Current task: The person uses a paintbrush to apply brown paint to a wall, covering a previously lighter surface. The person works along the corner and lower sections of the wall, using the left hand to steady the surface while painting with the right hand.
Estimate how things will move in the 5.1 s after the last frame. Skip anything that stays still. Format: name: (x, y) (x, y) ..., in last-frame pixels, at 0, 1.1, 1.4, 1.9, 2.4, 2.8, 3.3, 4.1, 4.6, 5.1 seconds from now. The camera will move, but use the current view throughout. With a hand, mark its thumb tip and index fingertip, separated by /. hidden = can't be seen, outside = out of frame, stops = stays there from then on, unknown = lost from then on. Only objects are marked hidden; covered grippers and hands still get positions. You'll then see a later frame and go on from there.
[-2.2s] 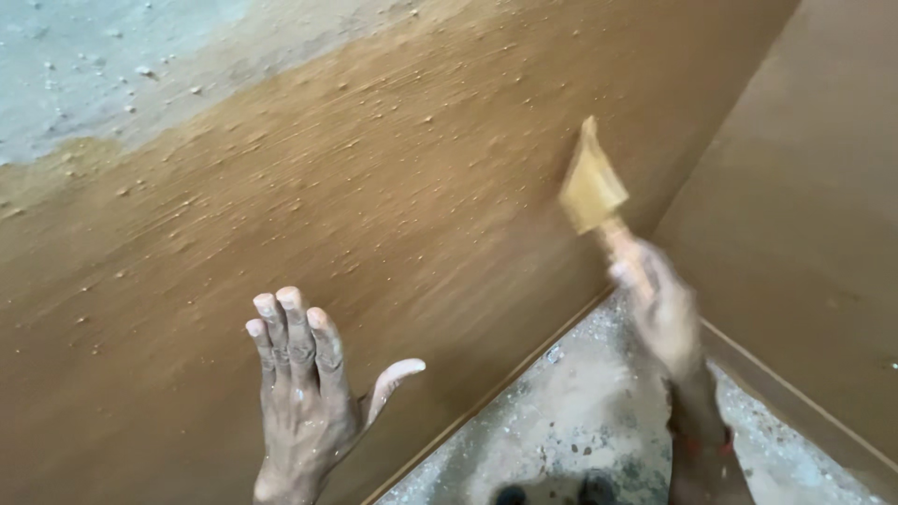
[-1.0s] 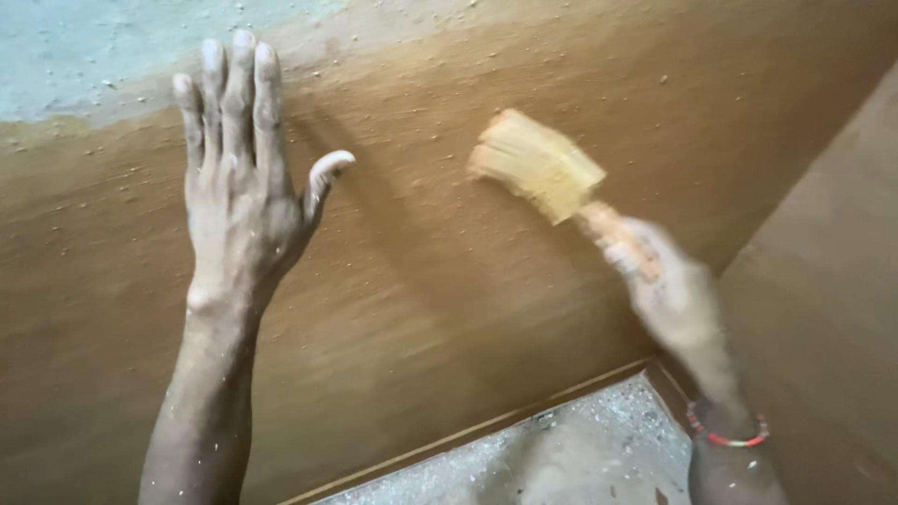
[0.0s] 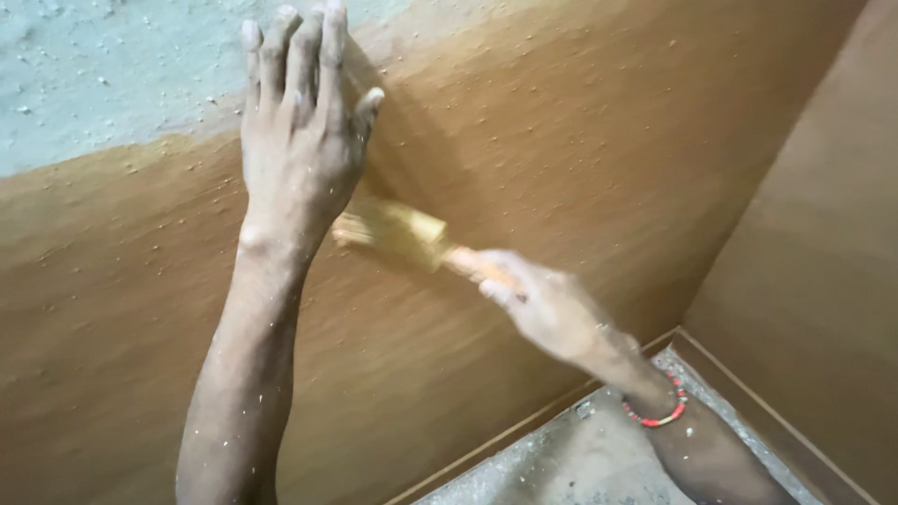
wide paintbrush with wooden handle: (421, 241) (761, 54) (664, 79) (740, 47) (575, 118) (733, 38) (588, 96) (560, 161) (735, 129) (598, 196)
left hand: (377, 91)/(327, 5) (409, 112)/(369, 15) (428, 106)/outside (423, 86)/outside (412, 91)/(377, 7) (414, 107)/(357, 4) (431, 125)/(363, 6) (493, 196)/(420, 80) (454, 217)/(369, 117) (445, 220)/(385, 148)
right hand: (489, 282)/(477, 251) (787, 122)/(792, 108) (705, 141)/(703, 124) (768, 115)/(776, 99) (636, 169)/(632, 141) (751, 105)/(758, 85) (655, 148)/(650, 122) (620, 210)/(616, 184) (730, 181)/(745, 170) (656, 251)/(656, 225)

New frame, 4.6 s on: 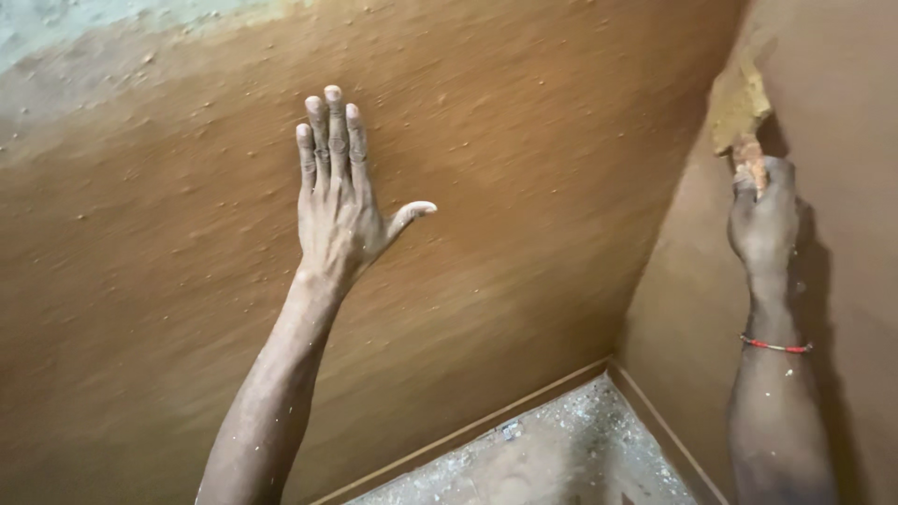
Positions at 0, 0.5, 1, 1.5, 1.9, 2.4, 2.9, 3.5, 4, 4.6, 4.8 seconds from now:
wide paintbrush with wooden handle: (741, 119) (591, 188) (666, 163) (579, 190) (543, 192) (611, 199) (431, 270) (529, 222) (391, 262) (355, 300) (385, 277)
left hand: (436, 211)/(345, 106) (428, 213)/(360, 140) (411, 219)/(342, 154) (400, 206)/(338, 144) (391, 201)/(325, 144) (367, 205)/(297, 150) (365, 218)/(292, 164) (293, 219)/(205, 161) (274, 227)/(194, 169) (258, 218)/(160, 161) (255, 220)/(156, 160)
right hand: (732, 175)/(748, 164) (649, 248)/(650, 220) (662, 216)/(673, 209) (602, 238)/(607, 227) (556, 241)/(561, 235) (607, 245)/(608, 218) (466, 331)/(464, 294) (512, 278)/(529, 248) (426, 323)/(423, 285) (391, 369)/(395, 321) (423, 342)/(419, 297)

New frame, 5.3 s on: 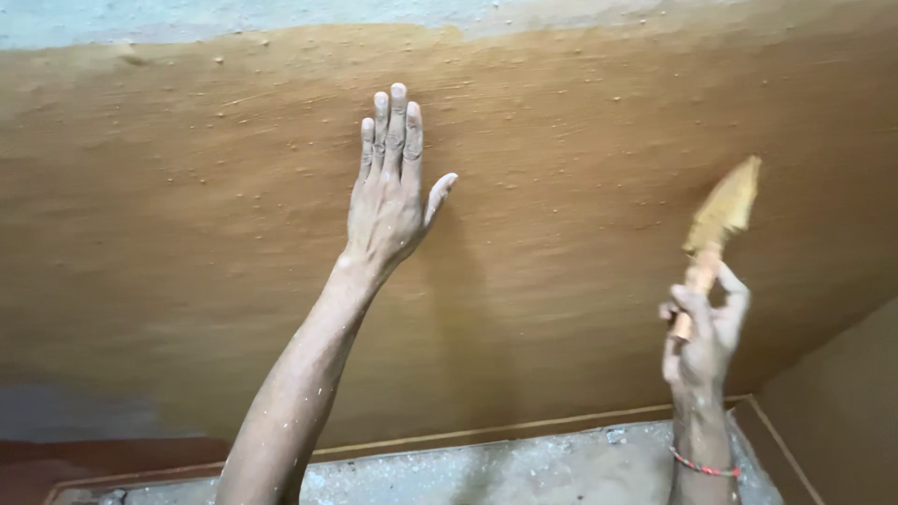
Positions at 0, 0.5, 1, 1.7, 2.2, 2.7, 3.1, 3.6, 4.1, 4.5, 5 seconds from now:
wide paintbrush with wooden handle: (710, 236) (411, 285) (688, 229) (557, 237) (469, 298) (619, 283) (530, 298) (505, 309) (457, 305) (550, 292) (449, 302)
left hand: (454, 177)/(408, 105) (404, 172)/(342, 88) (412, 196)/(356, 115) (392, 200)/(331, 113) (396, 233)/(340, 155) (374, 224)/(313, 148) (382, 228)/(329, 143) (368, 252)/(321, 162) (380, 244)/(330, 154) (378, 235)/(327, 141) (359, 245)/(306, 154)
right hand: (677, 291)/(712, 266) (448, 358)/(449, 307) (658, 281)/(685, 256) (563, 316)/(573, 273) (487, 366)/(492, 327) (604, 354)/(619, 317) (512, 359)/(531, 325) (497, 387)/(510, 346) (454, 390)/(469, 341) (548, 379)/(561, 330) (458, 391)/(470, 336)

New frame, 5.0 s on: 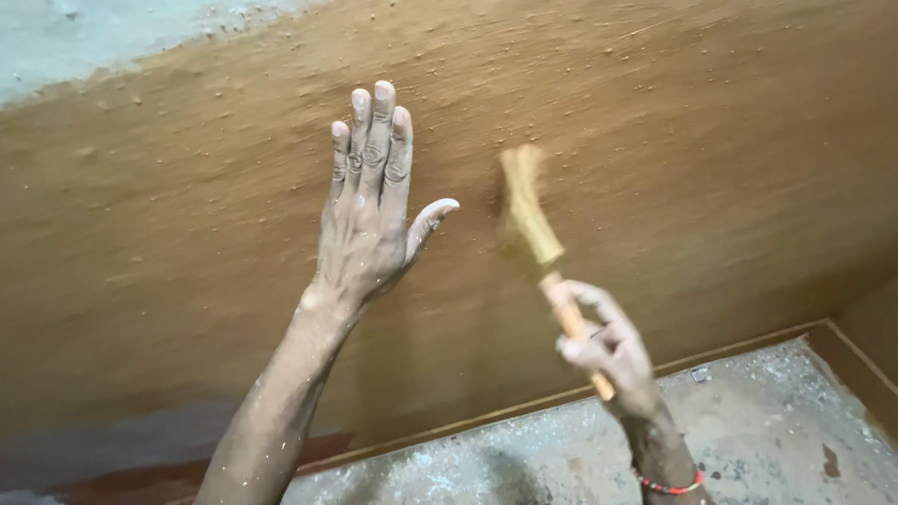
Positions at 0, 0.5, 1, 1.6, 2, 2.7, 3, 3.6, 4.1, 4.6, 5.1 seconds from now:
wide paintbrush with wooden handle: (543, 255) (698, 229) (477, 239) (696, 166) (496, 184) (684, 240) (403, 317) (661, 253) (393, 327) (641, 283) (354, 338)
left hand: (455, 209)/(397, 112) (434, 224)/(371, 128) (398, 230)/(320, 124) (339, 233)/(254, 119) (319, 251)/(231, 137) (354, 277)/(283, 180) (359, 279)/(291, 174) (348, 280)/(284, 187) (373, 282)/(312, 185) (349, 286)/(282, 197) (299, 280)/(215, 182)
right hand: (575, 346)/(571, 288) (699, 326)/(710, 271) (494, 345)/(505, 285) (711, 260)/(714, 210) (496, 299)/(516, 240) (651, 324)/(676, 265) (441, 394)/(441, 338) (629, 319)/(651, 280) (441, 383)/(442, 348) (622, 341)/(636, 323) (394, 401)/(397, 365)

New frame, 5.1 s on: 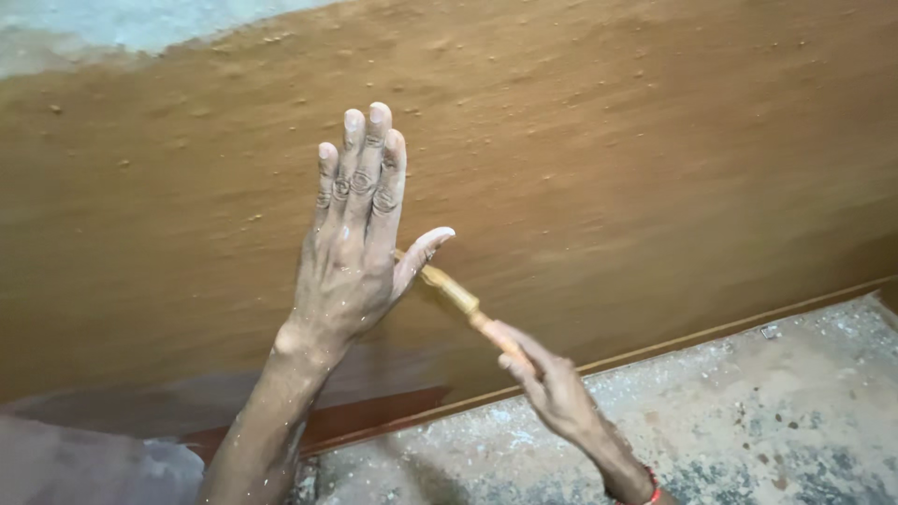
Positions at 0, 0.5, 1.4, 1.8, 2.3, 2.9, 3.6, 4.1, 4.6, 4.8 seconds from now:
wide paintbrush with wooden handle: (462, 299) (683, 212) (687, 189) (471, 225) (627, 140) (531, 161) (375, 197) (421, 247) (432, 278) (321, 357)
left hand: (448, 239)/(389, 134) (391, 240)/(312, 139) (373, 270)/(293, 162) (377, 270)/(283, 158) (353, 283)/(247, 187) (304, 293)/(168, 216) (183, 343)/(51, 225) (197, 337)/(35, 249) (243, 328)/(110, 236) (248, 340)/(115, 245)
right hand: (511, 359)/(505, 324) (669, 280)/(683, 253) (663, 267)/(680, 234) (516, 300)/(509, 254) (626, 230)/(639, 192) (556, 246)/(559, 202) (391, 296)/(404, 248) (439, 326)/(447, 284) (440, 359)/(450, 316) (365, 416)/(368, 374)

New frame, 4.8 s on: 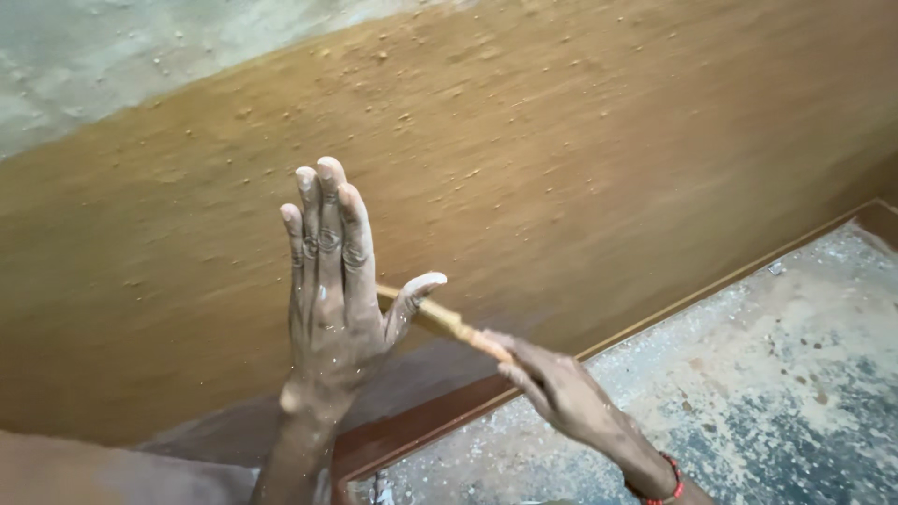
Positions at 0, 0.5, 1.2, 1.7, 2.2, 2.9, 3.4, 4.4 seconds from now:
wide paintbrush with wooden handle: (448, 321) (723, 214) (623, 238) (552, 266) (389, 352) (341, 448) (616, 302) (879, 341)
left hand: (441, 284)/(342, 191) (439, 280)/(352, 200) (458, 284)/(365, 203) (397, 322)/(267, 260) (308, 385)/(126, 345) (283, 411)/(91, 369) (281, 404)/(99, 363) (429, 359)/(305, 293)
right hand: (507, 369)/(495, 332) (710, 271)/(717, 255) (636, 306)/(638, 277) (544, 317)/(559, 311) (412, 399)/(422, 376) (371, 481)/(379, 454) (592, 352)/(613, 342) (849, 419)/(868, 415)

